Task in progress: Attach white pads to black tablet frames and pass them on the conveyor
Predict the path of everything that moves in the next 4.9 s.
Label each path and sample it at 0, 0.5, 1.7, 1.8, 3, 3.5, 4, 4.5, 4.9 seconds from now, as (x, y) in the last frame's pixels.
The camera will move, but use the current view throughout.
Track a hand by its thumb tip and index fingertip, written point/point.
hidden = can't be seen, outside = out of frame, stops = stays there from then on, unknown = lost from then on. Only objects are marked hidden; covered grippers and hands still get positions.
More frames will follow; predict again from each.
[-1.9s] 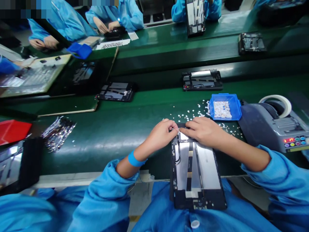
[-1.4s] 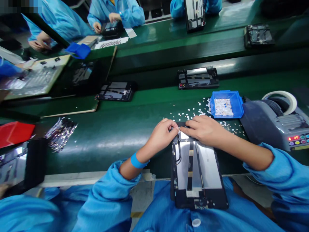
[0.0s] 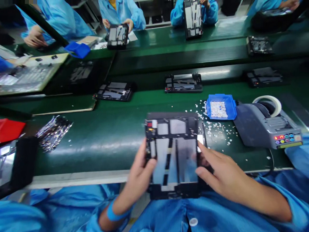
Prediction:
black tablet frame: (172, 156) (100, 147) (101, 143) stops
black tablet frame: (201, 143) (189, 155) (188, 155) stops
left hand: (152, 156)/(145, 136) (101, 134)/(97, 128) (171, 128)/(173, 128) (171, 128)/(173, 128) (171, 128)/(168, 130) (173, 130)/(172, 131) (173, 129)/(172, 130) (172, 129)/(171, 130) (169, 129)/(170, 128)
right hand: (199, 166)/(193, 143) (188, 125)/(184, 122) (177, 127)/(176, 128) (177, 128)/(176, 129) (223, 111)/(223, 113) (178, 127)/(177, 129) (178, 127)/(177, 130) (196, 118)/(196, 120) (186, 119)/(185, 124)

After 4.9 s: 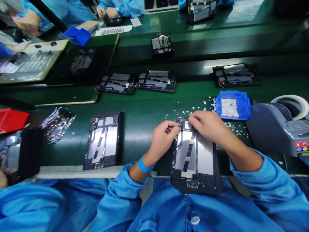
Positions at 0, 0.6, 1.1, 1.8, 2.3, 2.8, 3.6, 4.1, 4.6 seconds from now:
black tablet frame: (195, 155) (195, 155) (195, 155) (194, 154) (195, 154) (194, 154) (196, 162) (197, 162) (191, 161)
left hand: (175, 127)/(177, 126) (175, 126)/(181, 120) (175, 126)/(180, 120) (173, 123)/(176, 120) (174, 125)/(180, 121) (173, 127)/(181, 121) (174, 141)/(178, 134) (171, 139)/(177, 133) (172, 138)/(181, 124)
right hand: (194, 118)/(194, 123) (186, 118)/(188, 124) (186, 120)/(187, 125) (187, 120)/(188, 124) (187, 119)/(187, 123) (189, 118)/(187, 118) (192, 129)/(186, 126) (229, 143)/(223, 138) (306, 153)/(284, 155)

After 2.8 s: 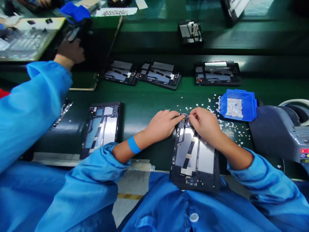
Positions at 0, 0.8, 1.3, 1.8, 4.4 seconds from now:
black tablet frame: (195, 152) (196, 160) (197, 160) (191, 158) (191, 158)
left hand: (175, 122)/(184, 117) (176, 137)/(180, 130) (172, 135)/(179, 130) (174, 134)/(185, 121) (165, 128)/(164, 122)
right hand: (193, 115)/(190, 115) (194, 127)/(189, 123) (233, 143)/(227, 138) (308, 160)/(285, 160) (301, 162)/(295, 166)

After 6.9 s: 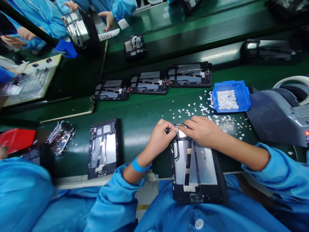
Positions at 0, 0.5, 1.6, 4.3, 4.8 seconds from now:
black tablet frame: (196, 163) (197, 163) (197, 163) (85, 156) (85, 156)
black tablet frame: (268, 50) (268, 50) (268, 50) (268, 50) (230, 60)
left hand: (173, 130)/(175, 132) (173, 130)/(175, 132) (174, 129)/(171, 126) (145, 122)/(144, 115) (151, 116)/(149, 111)

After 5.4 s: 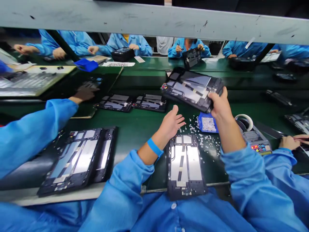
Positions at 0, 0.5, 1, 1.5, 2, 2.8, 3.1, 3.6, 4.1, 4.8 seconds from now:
black tablet frame: (192, 88) (188, 167) (185, 169) (187, 165) (186, 168) (186, 165) (185, 165) (185, 166) stops
black tablet frame: (192, 100) (188, 179) (186, 180) hidden hidden hidden hidden hidden hidden hidden
left hand: (176, 106)/(178, 110) (177, 156)/(176, 146) unknown
right hand: (208, 96)/(221, 84) (210, 185)/(204, 161) (202, 181)/(202, 160) (197, 153)/(193, 140) (173, 141)/(172, 140) (187, 135)/(186, 138) (206, 127)/(205, 128) (174, 142)/(174, 146) (208, 127)/(209, 130) (177, 134)/(177, 139)

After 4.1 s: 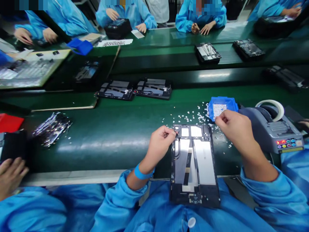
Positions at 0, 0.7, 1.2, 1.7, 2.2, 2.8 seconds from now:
left hand: (175, 133)/(174, 136) (171, 132)/(177, 128) (172, 134)/(177, 129) (169, 133)/(176, 128) (170, 132)/(177, 129) (167, 129)/(175, 128)
right hand: (222, 116)/(223, 120) (183, 125)/(184, 131) (184, 126)/(184, 131) (183, 126)/(185, 131) (185, 132)/(180, 132) (186, 136)/(179, 132)

